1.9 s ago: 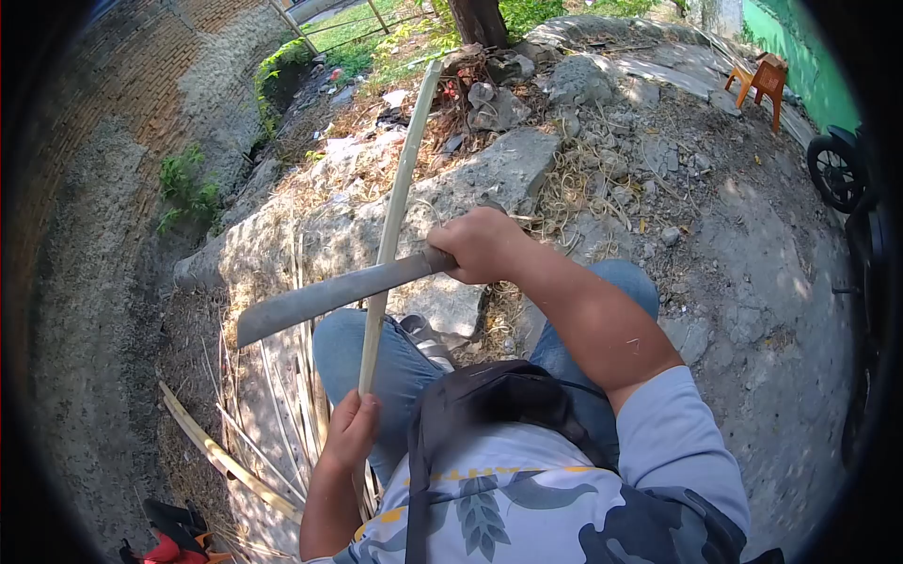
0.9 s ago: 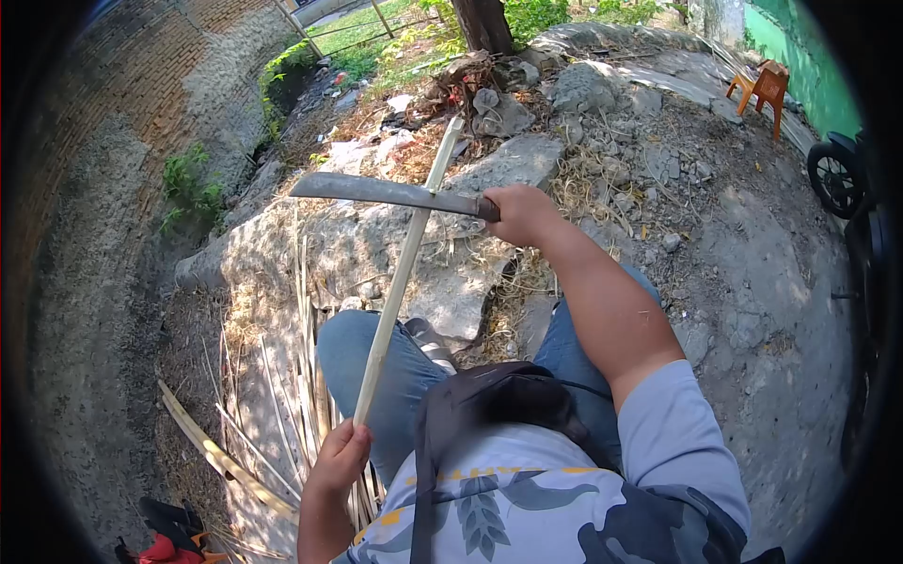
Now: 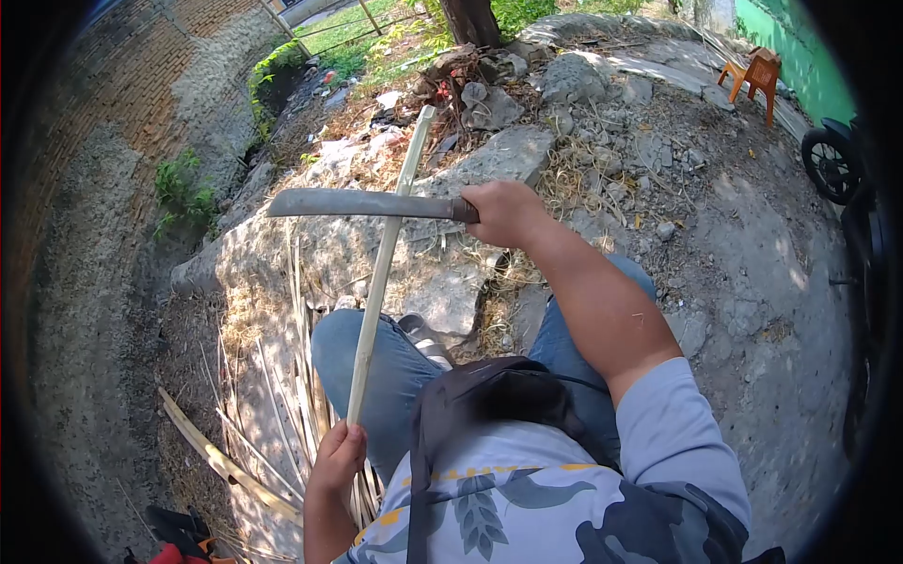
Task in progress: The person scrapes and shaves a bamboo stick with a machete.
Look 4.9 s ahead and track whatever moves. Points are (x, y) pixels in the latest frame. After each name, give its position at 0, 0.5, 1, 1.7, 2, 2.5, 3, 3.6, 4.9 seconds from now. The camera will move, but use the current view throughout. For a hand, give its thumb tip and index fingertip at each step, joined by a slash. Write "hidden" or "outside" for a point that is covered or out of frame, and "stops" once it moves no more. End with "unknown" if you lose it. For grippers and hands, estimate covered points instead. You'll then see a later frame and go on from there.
machete with dark handle: (389, 206) (404, 191) (387, 320) (389, 315) (412, 184) (399, 238) (385, 300) (527, 112) (366, 262)
long pale bamboo stick: (384, 264) (373, 275) (393, 268) (396, 275) (372, 286) (390, 288) (394, 277) (340, 279) (387, 233)
left hand: (357, 424)/(365, 440) (345, 428)/(352, 444) (352, 417)/(362, 433) (347, 429)/(356, 444) (331, 437)/(340, 454) (335, 440)/(344, 456) (346, 424)/(353, 440) (314, 436)/(327, 453) (358, 362)/(363, 376)
right hand: (472, 225)/(475, 212) (486, 214)/(484, 202) (452, 271)/(446, 262) (458, 266)/(452, 257) (488, 212)/(487, 201) (482, 229)/(475, 218) (459, 261)/(455, 251) (515, 164)/(523, 171) (448, 259)/(444, 248)

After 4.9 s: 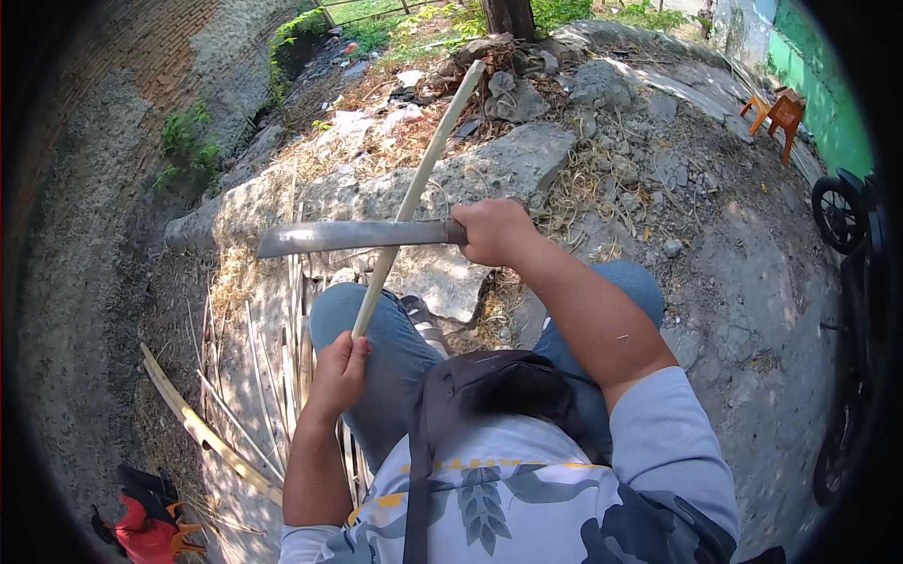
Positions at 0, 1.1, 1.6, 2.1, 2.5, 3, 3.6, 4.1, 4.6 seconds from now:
machete with dark handle: (384, 234) (374, 292) (384, 270) (396, 230) (403, 210) (389, 275) (390, 279) (403, 218) (423, 187)
long pale bamboo stick: (409, 207) (414, 199) (417, 202) (417, 201) (422, 207) (426, 209) (432, 212) (427, 200) (426, 203)
right hand: (469, 242)/(466, 231) (447, 274)/(445, 263) (458, 264)/(456, 252) (479, 244)/(478, 231) (488, 227)/(488, 218) (460, 256)/(456, 244) (460, 263)/(458, 250) (484, 231)/(484, 220) (502, 215)/(504, 203)

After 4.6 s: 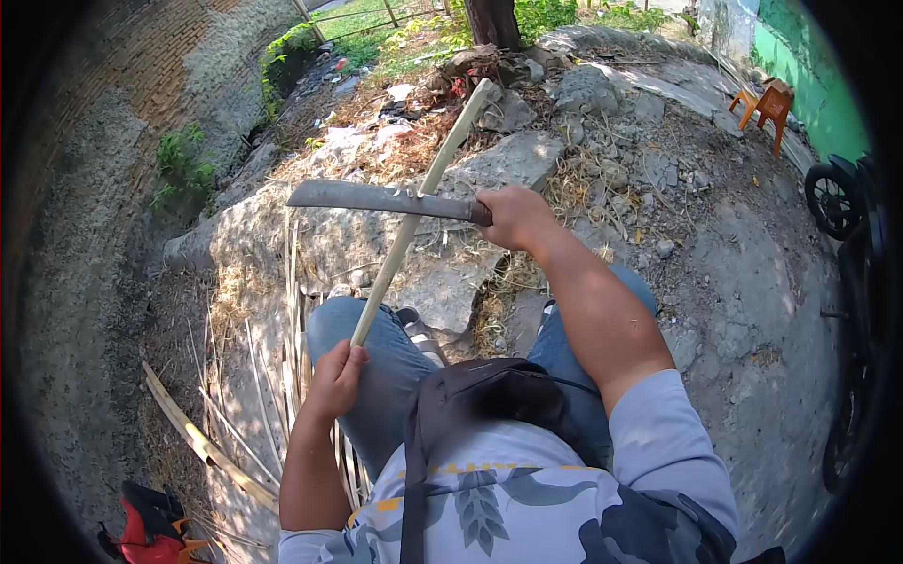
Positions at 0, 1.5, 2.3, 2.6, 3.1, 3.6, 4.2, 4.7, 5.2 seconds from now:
machete with dark handle: (409, 203) (404, 224) (449, 99) (371, 259) (414, 166) (420, 165) (383, 215) (374, 301) (373, 295)
long pale bamboo stick: (412, 219) (415, 215) (387, 229) (391, 222) (381, 236) (390, 249) stops
left hand: (359, 347)/(364, 360) (358, 343)/(363, 359) (341, 394)/(349, 410) (356, 383)/(365, 398) (346, 399)/(355, 414) (352, 405)/(359, 422) (355, 399)/(364, 414) stops
right hand: (487, 227)/(489, 215) (483, 234)/(479, 222) (482, 186)/(495, 181) (456, 254)/(453, 241) (481, 207)/(486, 198) (489, 210)/(491, 200) (474, 240)/(470, 230) (455, 268)/(453, 257) (451, 273)/(447, 262)

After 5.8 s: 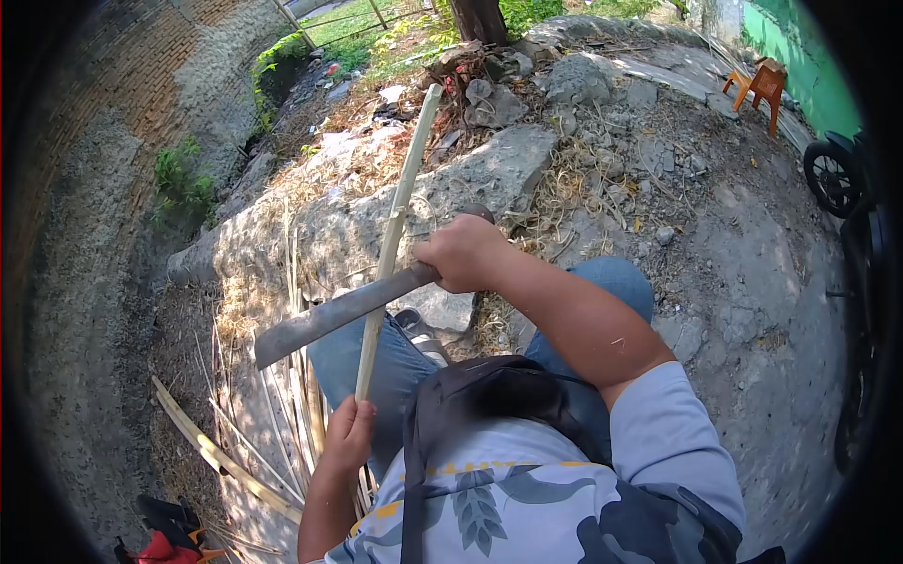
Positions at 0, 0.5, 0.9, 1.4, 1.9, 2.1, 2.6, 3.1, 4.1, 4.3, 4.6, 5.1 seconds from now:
machete with dark handle: (367, 298) (385, 249) (399, 185) (368, 288) (377, 264) (370, 300) (374, 295) (379, 259) (379, 280) (424, 155) (375, 246) (392, 214)
long pale bamboo stick: (389, 247) (390, 261) (360, 267) (370, 248) (363, 264) (371, 264) (383, 265) (373, 265) (378, 262) (378, 280) (375, 261) (375, 267)
left hand: (365, 401)/(373, 414) (363, 413)/(372, 425) (334, 427)/(345, 443) (345, 409)/(355, 424) (342, 420)/(351, 432) (344, 423)/(352, 436) (351, 420)/(360, 434) (351, 422)/(359, 437) (356, 417)/(366, 431) (352, 431)/(360, 445) (356, 417)/(365, 431) (354, 421)/(361, 434)
right hand: (444, 273)/(438, 266) (466, 248)/(461, 239) (473, 212)/(480, 202) (451, 260)/(446, 250) (455, 257)/(450, 246) (444, 267)/(440, 255) (451, 271)/(445, 262) (458, 254)/(454, 242) (455, 258)/(448, 248) (483, 205)/(485, 195) (456, 251)/(453, 240) (469, 229)/(469, 220)

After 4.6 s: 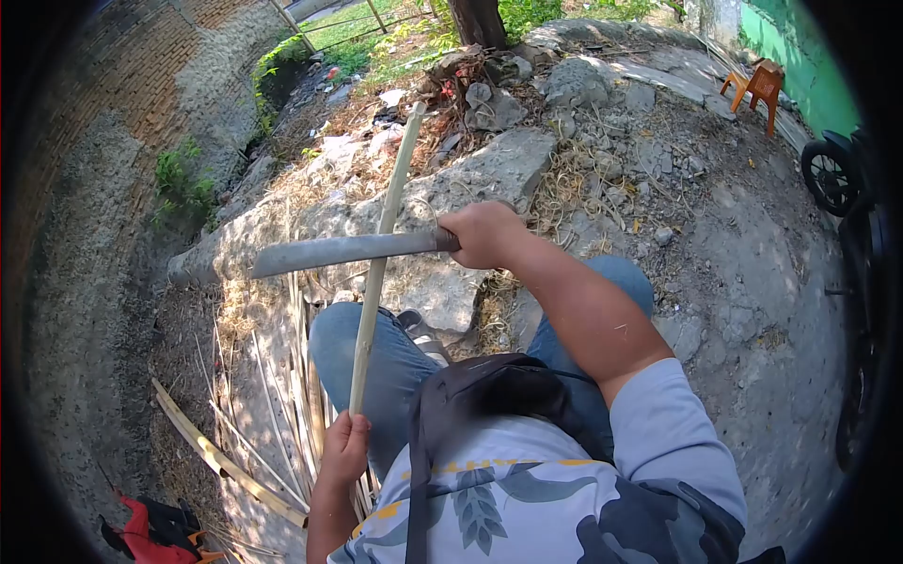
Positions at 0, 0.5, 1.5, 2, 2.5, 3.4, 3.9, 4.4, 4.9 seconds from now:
machete with dark handle: (378, 245) (395, 214) (412, 173) (389, 273) (572, 110) (466, 105) (445, 104) (457, 97) (457, 93)
long pale bamboo stick: (378, 261) (378, 267) (393, 275) (393, 273) (371, 281) (368, 273) (379, 276) (389, 276) (407, 300)
left hand: (359, 415)/(368, 430) (357, 419)/(364, 433) (355, 433)/(364, 447) (355, 436)/(364, 451) (339, 452)/(351, 466) (337, 441)/(346, 454) (343, 432)/(351, 447) (347, 437)/(355, 450) (354, 429)/(358, 437)
right hand: (458, 251)/(455, 240) (471, 230)/(471, 220) (485, 212)/(485, 200) (465, 239)/(463, 228) (540, 151)/(545, 160) (433, 145)/(441, 152) (421, 168)/(436, 166) (432, 181)/(445, 166) (447, 180)/(463, 168)

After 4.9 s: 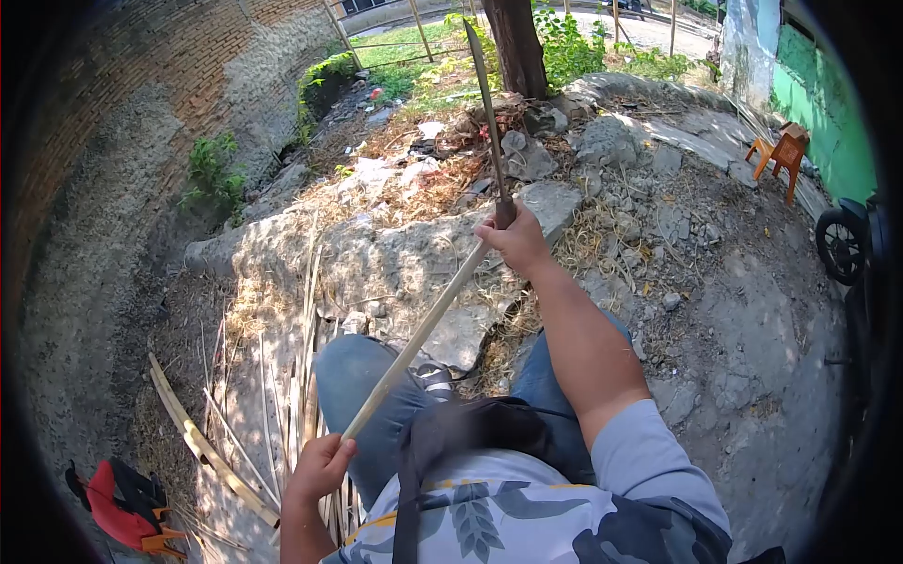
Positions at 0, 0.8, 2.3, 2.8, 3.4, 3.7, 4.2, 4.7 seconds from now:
machete with dark handle: (495, 148) (428, 185) (388, 283) (403, 260) (398, 278) (402, 261) (393, 316) (411, 260)
long pale bamboo stick: (422, 334) (403, 348) (381, 280) (388, 284) (389, 282) (386, 284) (391, 284) (393, 279)
left hand: (352, 443)/(354, 451) (332, 432)/(337, 441) (349, 401)/(352, 409) stops
right hand: (475, 230)/(491, 220) (466, 255)/(486, 239) (452, 295)/(451, 286) (468, 283)/(468, 272) (463, 293)/(462, 282) (469, 283)/(467, 272) (461, 299)/(456, 291) (472, 282)/(476, 271)

